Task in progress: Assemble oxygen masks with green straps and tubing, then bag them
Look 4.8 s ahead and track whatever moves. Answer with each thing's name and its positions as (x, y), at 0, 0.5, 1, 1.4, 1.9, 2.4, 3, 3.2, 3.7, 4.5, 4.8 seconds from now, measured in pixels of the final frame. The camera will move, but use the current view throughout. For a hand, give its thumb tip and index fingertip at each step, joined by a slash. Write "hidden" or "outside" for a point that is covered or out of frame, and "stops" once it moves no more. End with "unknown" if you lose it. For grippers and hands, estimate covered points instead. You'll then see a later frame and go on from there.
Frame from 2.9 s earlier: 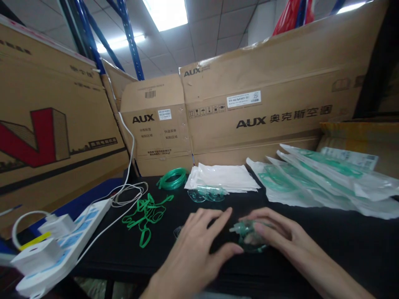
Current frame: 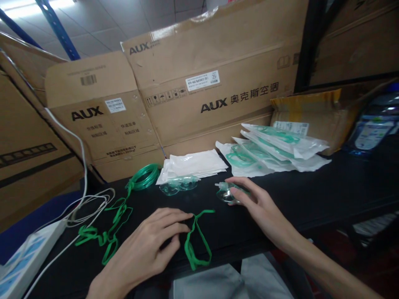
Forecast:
clear green oxygen mask: (229, 193) (229, 194) (227, 194) (224, 194) (225, 192) (223, 198) (225, 197) (226, 198) (225, 201) (221, 198) (214, 195)
green elastic strap: (195, 243) (205, 263) (194, 237) (201, 242) (209, 247) (217, 251) (218, 252) (218, 254) (211, 257) (213, 253) (210, 250)
left hand: (177, 233)/(190, 233) (215, 230)/(221, 235) (195, 182)/(199, 182) (206, 192)/(209, 190) (209, 196)/(211, 192) (215, 202)/(216, 201) (215, 202)/(217, 203) (214, 203)/(217, 203) (216, 205)/(217, 199) (217, 212)/(218, 204) (211, 208)/(212, 200)
right hand: (229, 186)/(226, 184) (229, 188)/(225, 185) (228, 189)/(222, 183) (226, 191)/(225, 184) (221, 205)/(223, 176) (223, 200)/(215, 185) (224, 199)/(217, 184) (224, 200)/(218, 186) (222, 203)/(224, 195) (227, 200)/(229, 208) (231, 191)/(237, 198)

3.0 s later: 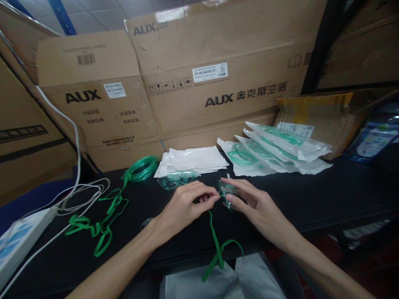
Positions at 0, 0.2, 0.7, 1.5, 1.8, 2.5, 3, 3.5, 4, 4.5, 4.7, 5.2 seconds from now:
clear green oxygen mask: (228, 194) (229, 195) (227, 198) (223, 195) (216, 191) (222, 194) (261, 171) (238, 184) (225, 189) (225, 195) stops
green elastic strap: (218, 249) (218, 251) (211, 254) (213, 250) (210, 247) (207, 243) (215, 163) (191, 211) (183, 192) (194, 214) (193, 216) (196, 209)
left hand: (217, 199)/(218, 199) (216, 200)/(218, 199) (217, 201)/(219, 195) (217, 208)/(219, 200) (211, 204)/(214, 196) (215, 197)/(216, 185) (193, 176)/(191, 169) (189, 204)/(200, 205) (203, 228)/(206, 237) (213, 202)/(213, 203) (209, 201)/(210, 203) (210, 204)/(209, 204)
right hand: (227, 196)/(220, 180) (226, 197)/(221, 183) (225, 200)/(227, 191) (230, 197)/(231, 206) (236, 188)/(240, 195) (224, 209)/(212, 188) (262, 172)/(257, 164) (238, 182)/(234, 178) (226, 197)/(220, 180) (227, 194)/(224, 193) (226, 196)/(222, 195) (225, 196)/(227, 196)

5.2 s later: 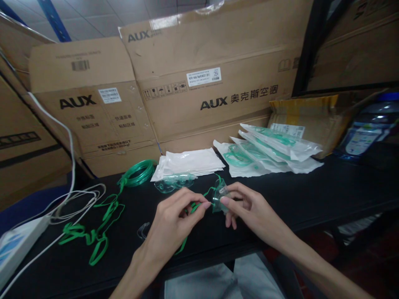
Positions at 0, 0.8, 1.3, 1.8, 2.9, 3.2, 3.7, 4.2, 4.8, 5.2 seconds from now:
clear green oxygen mask: (220, 199) (220, 200) (219, 202) (219, 201) (217, 208) (213, 207) (212, 208) (211, 218) (243, 183) (240, 176)
green elastic strap: (192, 212) (186, 217) (186, 217) (188, 224) (201, 221) (201, 218) (201, 217) (206, 211) (221, 216) (211, 224)
left hand: (206, 206)/(205, 207) (205, 205)/(206, 211) (205, 204)/(205, 208) (207, 209)/(209, 209) (216, 223)/(218, 209) (210, 219)/(212, 207) (209, 217)/(208, 207) (205, 205)/(205, 200) (198, 200)/(198, 189) (149, 163)/(149, 166)
right hand: (220, 198)/(223, 198) (219, 198)/(222, 203) (219, 200)/(220, 205) (218, 201)/(221, 202) (222, 206)/(221, 215) (233, 197)/(234, 207) (238, 192)/(239, 202) (215, 229)/(203, 197) (250, 171)/(236, 173) (243, 173)/(236, 178)

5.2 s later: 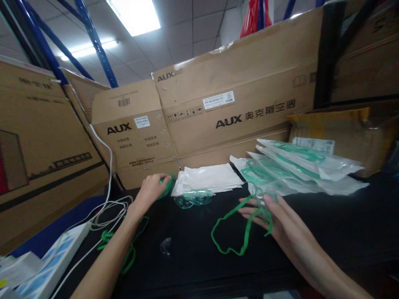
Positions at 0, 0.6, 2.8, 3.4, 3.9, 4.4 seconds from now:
clear green oxygen mask: (261, 195) (258, 209) (281, 206) (285, 207) (259, 211) (263, 241)
green elastic strap: (232, 245) (228, 256) (242, 223) (281, 248) (295, 267) (280, 295)
coil of green tubing: hidden (162, 183) (175, 76) (215, 232) (219, 235) (220, 241)
left hand: (171, 178)/(170, 180) (164, 178)/(161, 176) (154, 81)/(169, 78) (233, 270)/(238, 248) (205, 216)/(208, 215) (203, 228)/(206, 233)
right hand: (263, 193)/(256, 197) (255, 203)/(248, 204) (274, 200)/(263, 193) (264, 208)/(266, 204) (261, 225)/(256, 221) (248, 260)/(248, 254)

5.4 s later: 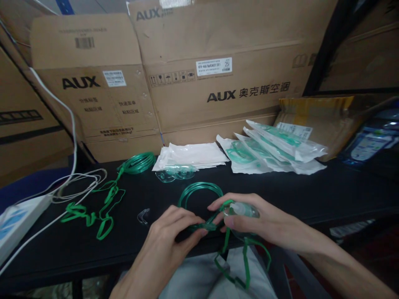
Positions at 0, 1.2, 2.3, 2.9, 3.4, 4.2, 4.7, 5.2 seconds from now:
clear green oxygen mask: (241, 213) (206, 193) (205, 201) (204, 201) (205, 201) (205, 204) (195, 183) (196, 184)
green elastic strap: (240, 264) (230, 242) (232, 251) (231, 245) (234, 250) (224, 244) (232, 228) (219, 230)
coil of green tubing: (201, 208) (190, 207) (183, 210) (183, 207) stops
left hand: (203, 229)/(205, 227) (186, 199)/(186, 196) (186, 200)/(188, 198) (187, 201)/(189, 204) (188, 204)/(191, 202) (190, 206)/(190, 207) (182, 194)/(182, 191) (186, 194)/(182, 199)
right hand: (221, 216)/(212, 210) (200, 188)/(193, 191) (196, 196)/(197, 202) (197, 202)/(195, 201) (198, 197)/(196, 205) (196, 199)/(199, 208) (210, 168)/(201, 200) (217, 221)/(214, 236)

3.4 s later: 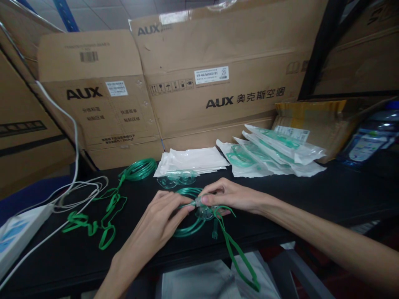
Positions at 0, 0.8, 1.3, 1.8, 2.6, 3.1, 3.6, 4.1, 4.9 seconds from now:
clear green oxygen mask: (207, 207) (207, 209) (197, 189) (198, 190) (211, 194) (216, 150) (216, 142) (214, 145) (228, 138)
green elastic strap: (238, 257) (228, 250) (236, 233) (223, 236) (226, 239) (227, 172) (226, 164) (227, 160) (232, 150)
coil of green tubing: (186, 213) (186, 212) (186, 215) (183, 213) (179, 208) (215, 185) (213, 180) (214, 178) (220, 166)
left hand: (191, 211)/(193, 208) (192, 212)/(193, 213) (184, 201)/(184, 197) (188, 200)/(185, 205) (203, 214)/(197, 221) (230, 177)/(231, 183) (211, 164)/(209, 154) (205, 161)/(204, 157) (181, 143)/(183, 153)
right hand: (200, 202)/(198, 211) (199, 205)/(202, 214) (211, 174)/(203, 206) (220, 227)/(217, 242) (228, 212)/(222, 202) (214, 158)/(213, 161) (220, 153)/(215, 161) (216, 150)/(220, 148) (226, 141)/(229, 149)

